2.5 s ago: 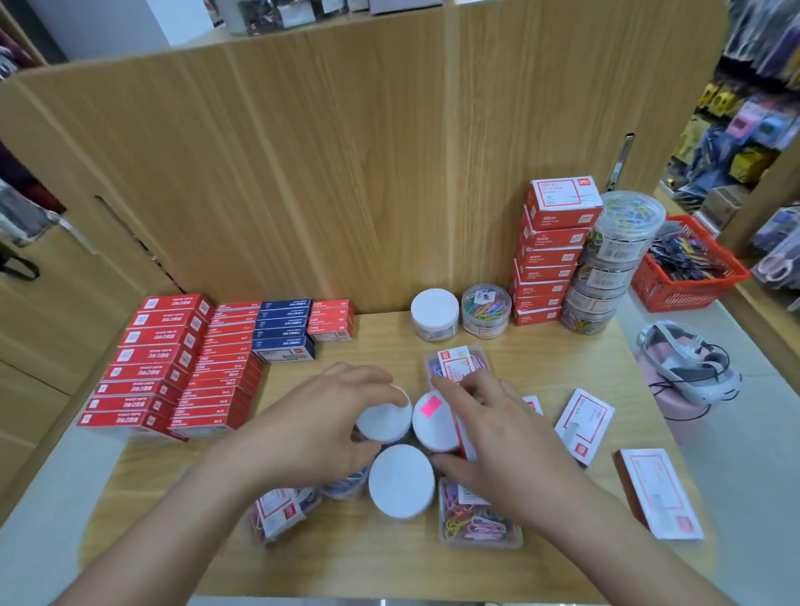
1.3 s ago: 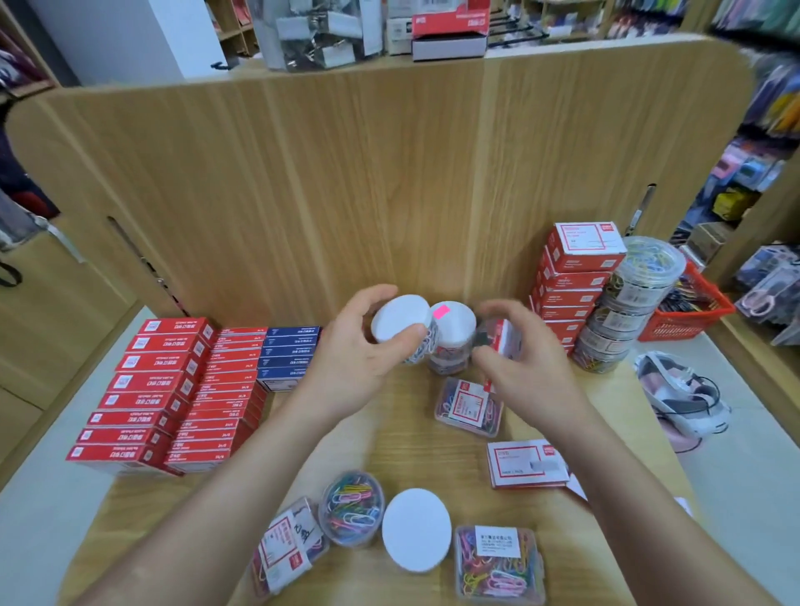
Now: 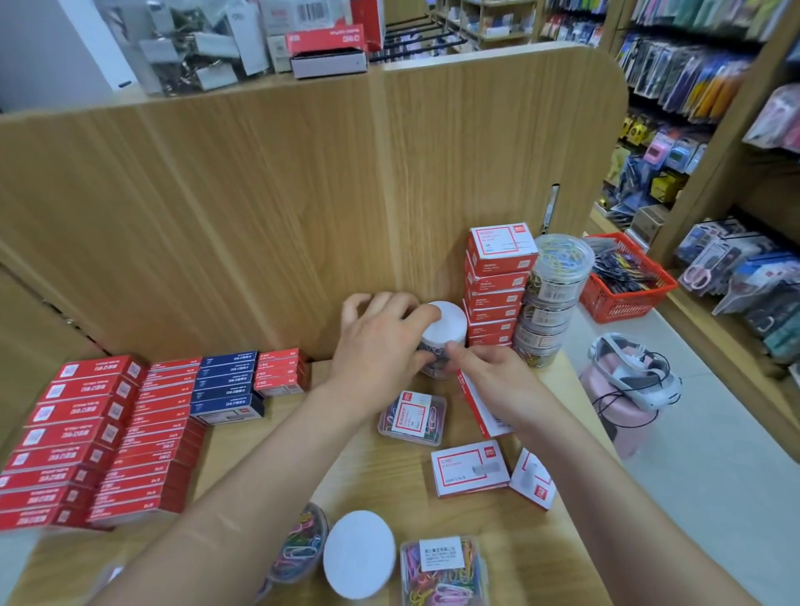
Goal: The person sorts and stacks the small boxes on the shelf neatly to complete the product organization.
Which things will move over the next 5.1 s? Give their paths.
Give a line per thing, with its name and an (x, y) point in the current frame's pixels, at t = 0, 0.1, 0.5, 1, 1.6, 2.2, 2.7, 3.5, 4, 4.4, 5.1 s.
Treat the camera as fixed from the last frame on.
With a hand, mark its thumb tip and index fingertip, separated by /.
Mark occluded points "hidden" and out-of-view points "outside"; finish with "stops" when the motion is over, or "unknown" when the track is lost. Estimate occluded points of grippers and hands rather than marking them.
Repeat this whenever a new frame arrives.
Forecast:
white-lidded round jar: (359, 554) (359, 554) (366, 549) (368, 434) (438, 304) stops
red and white staple box: (481, 405) (485, 408) (462, 432) (457, 424) (509, 395) (501, 421) (490, 436) (558, 428) (501, 436) (441, 425) (131, 586)
red and white staple box: (470, 467) (470, 467) (470, 467) (470, 467) (470, 467) (470, 467) (470, 467) (454, 460) (413, 464) (389, 482) (120, 586)
left hand: (429, 359)/(431, 320) (430, 360)/(430, 318) outside/(407, 494) (390, 469)/(392, 388) (451, 329)/(430, 294) (503, 421)/(492, 375) (465, 450)/(471, 410) (455, 490)/(453, 420) (422, 505)/(412, 426) (384, 510)/(399, 430) (158, 580)/(145, 501)
right hand: (446, 337)/(445, 372) (448, 339)/(443, 376) (423, 366)/(410, 389) (447, 392)/(448, 369) (493, 422)/(491, 371) (524, 371)/(494, 432) (514, 447)/(496, 400) (563, 433)/(555, 415) (502, 419)/(481, 423) (432, 423)/(419, 395) (106, 543)/(136, 531)

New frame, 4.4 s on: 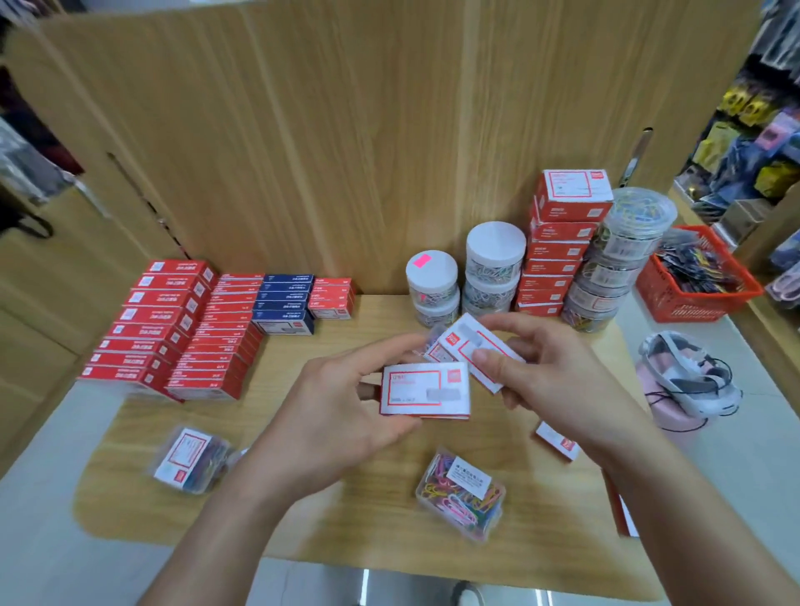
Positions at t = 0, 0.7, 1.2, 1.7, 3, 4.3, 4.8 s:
red and white staple box: (481, 352) (248, 417) (196, 394) (197, 403) (190, 408) stops
red and white staple box: (425, 390) (221, 419) (184, 411) (188, 417) (184, 420) stops
clear clip case with red and white label: (265, 472) (265, 472) (265, 472) (265, 472) (265, 472) (184, 469) (139, 484)
clear clip case with red and white label: (191, 460) (146, 473) (112, 483) outside outside outside (46, 526)
left hand: (414, 421)/(442, 345) (221, 432)/(217, 365) (183, 506)/(184, 437) (137, 475)/(128, 419) (157, 421)/(150, 412) (181, 507)/(180, 432) (140, 522)/(151, 448)
right hand: (471, 353)/(462, 327) (188, 386)/(206, 392) (165, 420)/(166, 372) (184, 437)/(191, 385) (190, 367)/(219, 342) (286, 478)/(276, 400) (193, 530)/(186, 478)

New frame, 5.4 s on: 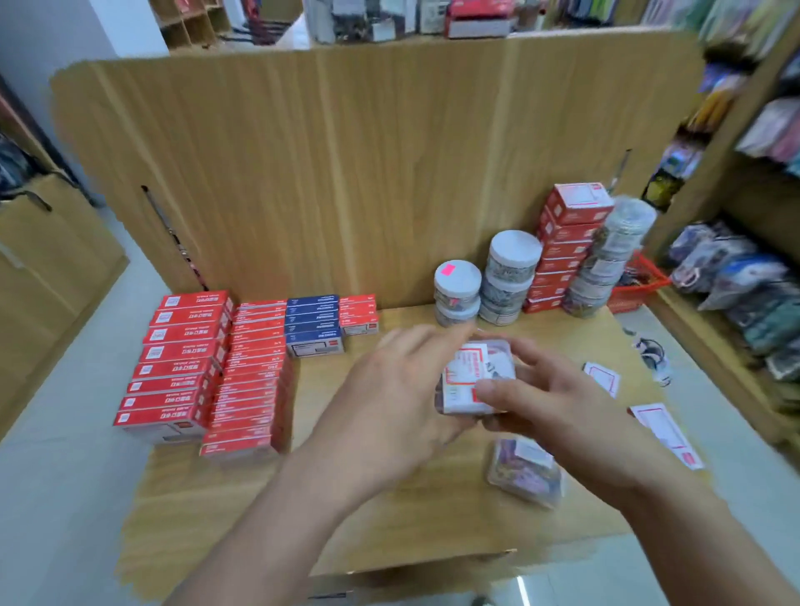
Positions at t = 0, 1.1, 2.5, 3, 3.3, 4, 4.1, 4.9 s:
red and white staple box: (601, 379) (601, 379) (595, 335) (603, 327) (611, 320) (603, 318) (600, 326) (470, 406)
red and white staple box: (666, 436) (666, 436) (650, 361) (654, 332) (650, 332) (631, 343) (647, 335) (511, 404)
clear clip case with red and white label: (476, 374) (561, 312) stops
clear clip case with red and white label: (472, 397) (574, 323) (559, 329) stops
left hand: (478, 417)/(474, 323) (554, 330)/(549, 296) (615, 347)/(583, 305) (599, 341)/(637, 322) (623, 346)/(642, 323) (633, 336)/(608, 303) (632, 342)/(606, 302) (496, 430)/(497, 363)
right hand: (476, 394)/(456, 347) (569, 332)/(577, 316) (674, 378)/(618, 339) (664, 357)/(644, 325) (641, 352)/(640, 319) (641, 311)/(608, 338) (642, 311)/(605, 330) (450, 321)/(409, 369)

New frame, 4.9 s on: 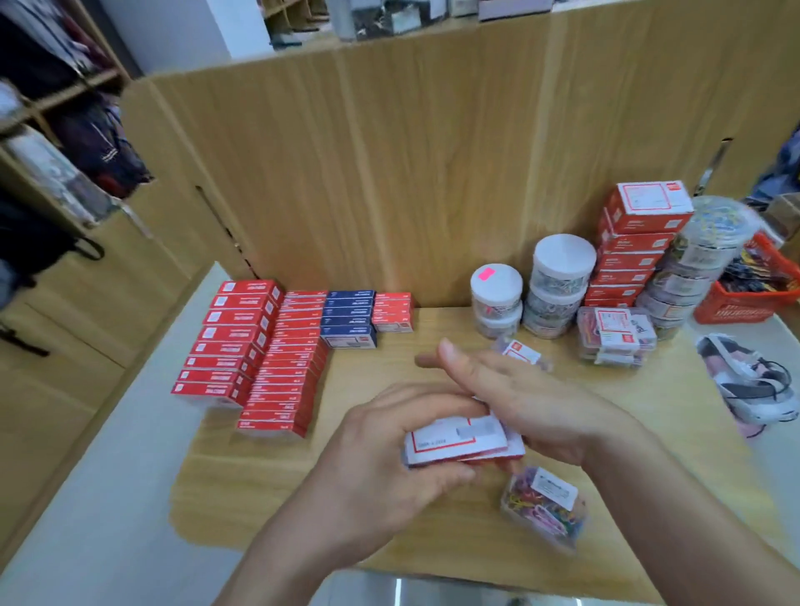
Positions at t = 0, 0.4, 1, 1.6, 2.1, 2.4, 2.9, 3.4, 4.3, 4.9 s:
red and white staple box: (455, 440) (312, 441) (257, 462) (261, 449) stops
red and white staple box: (500, 446) (341, 439) (257, 451) (262, 439) stops
clear case of coloured paper clips with white label: (545, 506) (545, 506) (545, 506) (545, 506) (545, 506) (525, 499) (616, 445) (701, 397) (626, 323) (624, 316)
clear clip case with red and white label: (521, 354) (521, 354) (521, 354) (521, 354) (521, 354) (521, 354) (521, 354) (521, 354) (521, 354) (553, 343)
clear clip case with red and white label: (615, 330) (615, 330) (615, 330) (615, 330) (615, 330) (615, 330) (615, 330) (620, 329) (614, 340) (610, 347)
left hand: (481, 470)/(490, 399) (322, 467)/(326, 405) (256, 478)/(240, 444) (259, 458)/(238, 407) (243, 463)/(227, 416) (358, 469)/(375, 445) (514, 393)/(539, 359) (603, 371)/(609, 327) (615, 347)/(621, 306) (587, 357)/(578, 325)
right hand: (428, 352)/(408, 386) (315, 442)/(309, 427) (273, 471)/(284, 432) (282, 489)/(304, 433) (373, 416)/(389, 370) (473, 577)/(487, 438) (603, 417)/(576, 415) (712, 401)/(667, 369) (632, 354)/(642, 296) (636, 338)/(658, 303)

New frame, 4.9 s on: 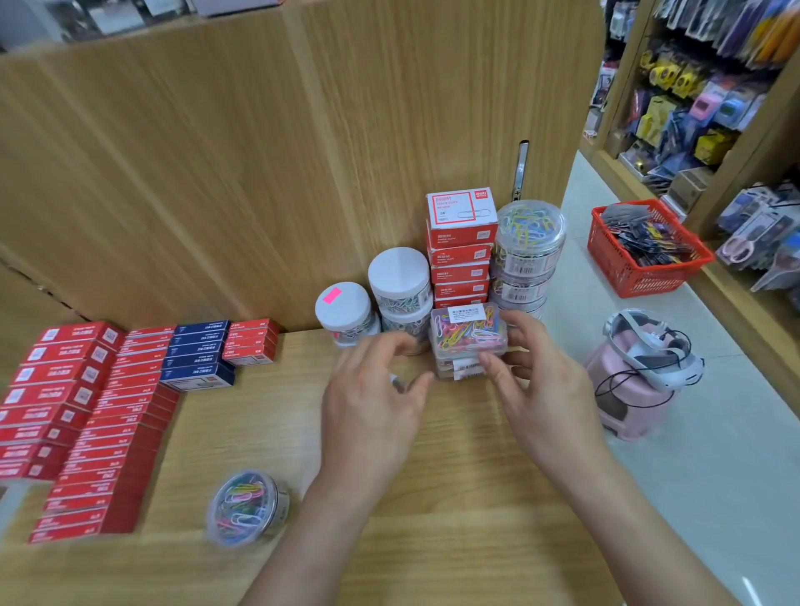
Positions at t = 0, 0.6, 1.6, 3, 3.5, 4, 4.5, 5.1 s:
clear case of coloured paper clips with white label: (468, 330) (466, 331) hidden (468, 349) stops
clear clip case with red and white label: (377, 378) (407, 358) (466, 330) (471, 324) stops
round clear tub of coloured paper clips: (246, 507) (246, 507) (246, 507) (360, 392) (553, 188) (541, 203) stops
left hand: (432, 378)/(416, 346) (439, 385)/(402, 332) (493, 361)/(442, 296) (394, 431)/(363, 346) (587, 225)/(532, 175) (482, 380)/(454, 304) (467, 363)/(452, 306) (475, 376)/(445, 307)
right hand: (478, 354)/(492, 316) (481, 365)/(489, 314) (506, 328)/(483, 332) (481, 383)/(516, 335) (539, 253)/(556, 171) (512, 248)/(568, 154) (536, 284)/(589, 248) (481, 362)/(491, 335)

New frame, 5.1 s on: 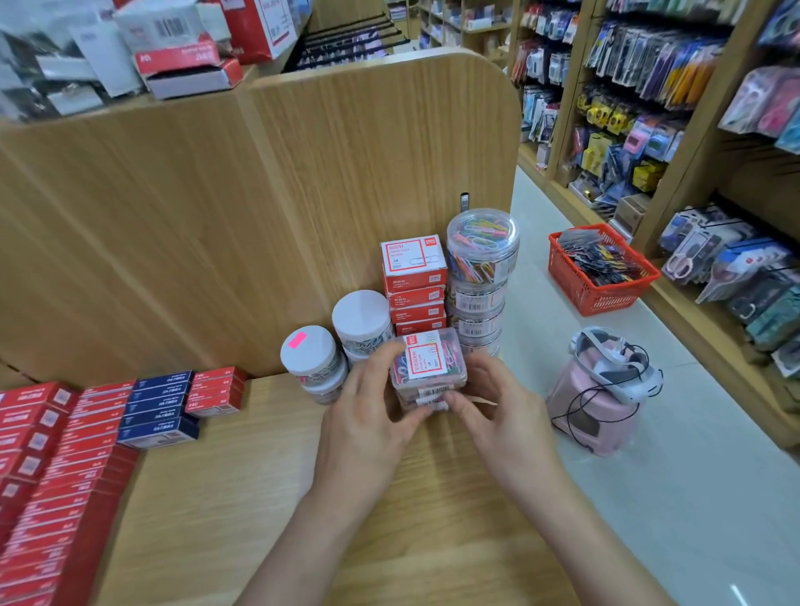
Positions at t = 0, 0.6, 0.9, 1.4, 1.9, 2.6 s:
right hand: (445, 395)/(451, 370) (439, 392)/(458, 370) (439, 394)/(459, 372) (433, 409)/(459, 370) (461, 409)/(460, 364) (452, 383)/(457, 353)

